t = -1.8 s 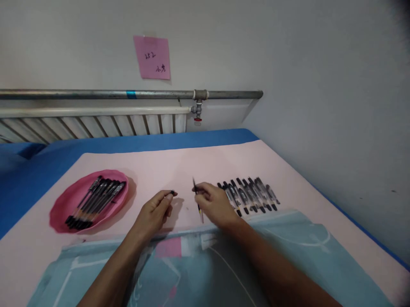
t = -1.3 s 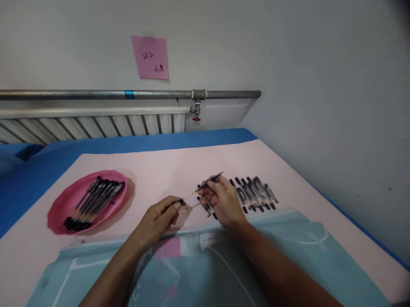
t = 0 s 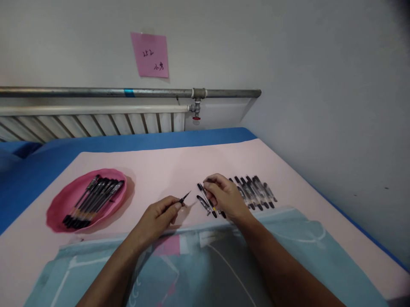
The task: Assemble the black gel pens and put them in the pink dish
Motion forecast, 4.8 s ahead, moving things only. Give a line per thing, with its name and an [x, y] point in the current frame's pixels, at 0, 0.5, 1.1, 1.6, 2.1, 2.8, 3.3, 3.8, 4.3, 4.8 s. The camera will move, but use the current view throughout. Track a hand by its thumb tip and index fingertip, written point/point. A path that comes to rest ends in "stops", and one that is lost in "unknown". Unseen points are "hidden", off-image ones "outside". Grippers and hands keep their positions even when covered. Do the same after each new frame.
black gel pen barrel: [178, 203] [177, 200] [180, 203] [183, 206] [184, 214] [183, 215] [185, 217] [184, 213] [184, 215] [185, 218]
silver pen tip cone: hidden hidden [198, 191] [191, 202] [191, 211] stops
left hand: [181, 203]/[185, 208] [178, 201]/[184, 196] [183, 204]/[188, 203] [186, 207]/[191, 207] [185, 214]/[189, 221] [186, 214]/[180, 228] [187, 216]/[182, 229] [188, 214]/[188, 224] [187, 218]/[184, 228] [189, 220]/[187, 230]
right hand: [205, 184]/[202, 185] [211, 210]/[208, 213] [200, 194]/[196, 193] [192, 200]/[191, 198] [193, 210]/[191, 209] [193, 217]/[187, 210] [190, 216]/[191, 218] [202, 188]/[203, 201] [192, 216]/[185, 213] [190, 213]/[194, 221]

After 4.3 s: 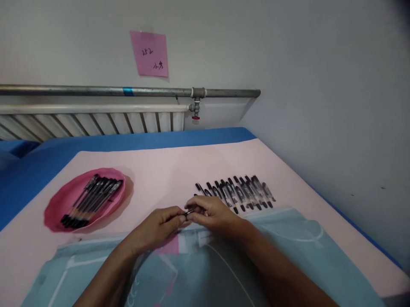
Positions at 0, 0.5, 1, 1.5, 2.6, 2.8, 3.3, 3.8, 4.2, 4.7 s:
black gel pen barrel: [183, 215] [184, 217] [185, 217] [179, 210] [173, 203] [126, 177] [94, 188] hidden hidden hidden
clear and black pen cap: [197, 196] [197, 196] [197, 196] [195, 198] [174, 200] [128, 170] hidden hidden hidden hidden
black gel pen barrel: [201, 189] [201, 189] [201, 189] [201, 189] [201, 189] [201, 189] [201, 189] [193, 195] [173, 211] [172, 216]
black ink refill: hidden hidden hidden hidden hidden hidden [202, 187] [202, 187] [202, 187] [192, 193]
left hand: [186, 217]/[183, 227] [188, 219]/[186, 230] [187, 219]/[187, 230] [183, 212]/[182, 222] [176, 203]/[183, 199] [129, 181]/[132, 175] [100, 187]/[98, 187] [166, 194]/[167, 191] [175, 193]/[175, 199] [176, 196]/[177, 200]
right hand: [191, 216]/[184, 213] [189, 212]/[193, 220] [189, 214]/[193, 221] [200, 203]/[197, 201] [185, 203]/[179, 188] [192, 195]/[186, 187] [213, 188]/[209, 190] [202, 208]/[198, 203] [197, 199]/[195, 198] [199, 199]/[193, 195]

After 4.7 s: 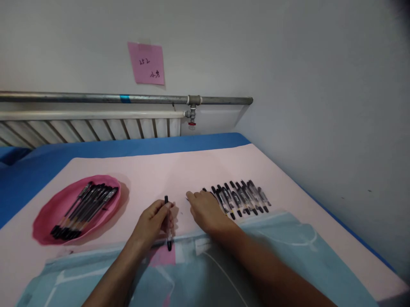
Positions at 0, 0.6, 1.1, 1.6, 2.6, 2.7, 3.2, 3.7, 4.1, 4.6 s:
black gel pen barrel: [168, 223] [175, 203] [177, 207] [178, 209] [176, 207] [175, 208] [175, 208] [183, 214] [184, 215] [184, 222]
black ink refill: [188, 199] [203, 186] [202, 189] [203, 192] [180, 202] [179, 202] [180, 203] [188, 209] hidden hidden
silver pen tip cone: hidden hidden hidden hidden hidden hidden hidden [201, 198] [189, 210] [190, 217]
left hand: [172, 203]/[174, 207] [174, 203]/[181, 200] [178, 207]/[185, 209] [179, 210]/[186, 212] [176, 208]/[181, 209] [176, 208]/[181, 211] [176, 208]/[180, 214] [185, 214]/[190, 219] [185, 215]/[191, 219] [185, 219]/[185, 231]
right hand: [195, 205]/[190, 201] [215, 179]/[216, 179] [213, 181]/[216, 181] [214, 182]/[216, 181] [210, 199]/[206, 202] [214, 199]/[212, 204] [216, 218]/[211, 219] [202, 195]/[202, 194] [193, 207]/[191, 205] [192, 218]/[190, 213]

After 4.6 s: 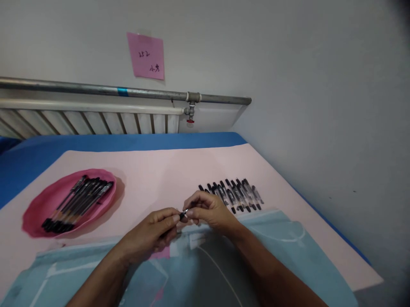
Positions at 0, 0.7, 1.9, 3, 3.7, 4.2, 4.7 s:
black gel pen barrel: [180, 217] [180, 221] [179, 225] [177, 214] [168, 205] [92, 184] hidden
clear and black pen cap: [202, 196] [202, 196] [202, 196] [188, 202] [172, 200] hidden hidden
black gel pen barrel: [202, 188] [202, 188] [202, 188] [202, 188] [202, 188] [202, 188] [197, 197]
left hand: [181, 214]/[181, 225] [180, 216]/[184, 226] [181, 220]/[175, 238] [178, 211]/[174, 228] [174, 208]/[181, 209] [101, 183]/[101, 183] unknown
right hand: [188, 213]/[187, 208] [185, 213]/[188, 220] [185, 222]/[186, 226] [191, 196]/[191, 192] [180, 208]/[175, 191] [212, 183]/[209, 181] [204, 205]/[200, 201]

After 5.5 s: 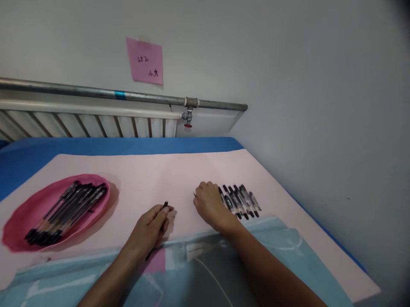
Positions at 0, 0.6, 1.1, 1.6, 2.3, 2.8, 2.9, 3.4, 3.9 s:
black gel pen barrel: [158, 229] [169, 210] [173, 216] [175, 218] [175, 216] [174, 215] [174, 215] [178, 219] hidden
black ink refill: [195, 195] [195, 194] [196, 195] [197, 197] [178, 210] [178, 211] [178, 210] [182, 214] hidden
silver pen tip cone: hidden hidden hidden hidden hidden hidden hidden [196, 206] [187, 216]
left hand: [171, 206]/[175, 209] [171, 210]/[176, 215] [173, 215]/[180, 221] [176, 219]/[182, 224] [175, 218]/[181, 220] [173, 218]/[178, 214] [173, 218]/[179, 215] [178, 220]/[185, 219] unknown
right hand: [197, 197]/[198, 198] [206, 182]/[206, 178] [210, 183]/[213, 181] [210, 185]/[212, 182] [191, 204]/[185, 204] [218, 208]/[215, 211] [216, 210]/[213, 211] [199, 205]/[195, 202] [189, 210]/[189, 208]

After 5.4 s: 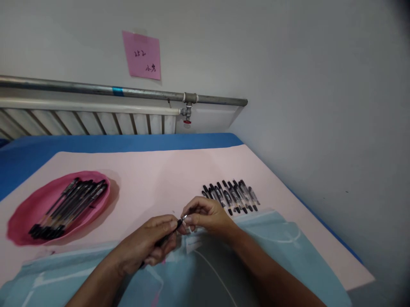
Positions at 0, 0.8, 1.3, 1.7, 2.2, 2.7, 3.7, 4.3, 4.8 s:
black gel pen barrel: [163, 240] [175, 223] [176, 216] [176, 214] [167, 237] [168, 234] [166, 234] [172, 224] [175, 215]
silver pen tip cone: [184, 217] [184, 213] [182, 207] [184, 207] [183, 206] [182, 206] [184, 202] [188, 197] [185, 198]
left hand: [178, 218]/[181, 233] [179, 215]/[182, 230] [179, 216]/[182, 224] [177, 220]/[181, 215] [178, 212]/[183, 226] [179, 213]/[179, 225] [176, 214]/[181, 215] [172, 206]/[177, 218] [178, 209]/[180, 210]
right hand: [186, 219]/[185, 214] [183, 211]/[187, 203] [185, 207]/[189, 198] [185, 205]/[191, 196] [184, 209]/[185, 195] [181, 210]/[180, 211] [186, 202]/[179, 204] [188, 196]/[185, 198] [184, 199]/[180, 202]

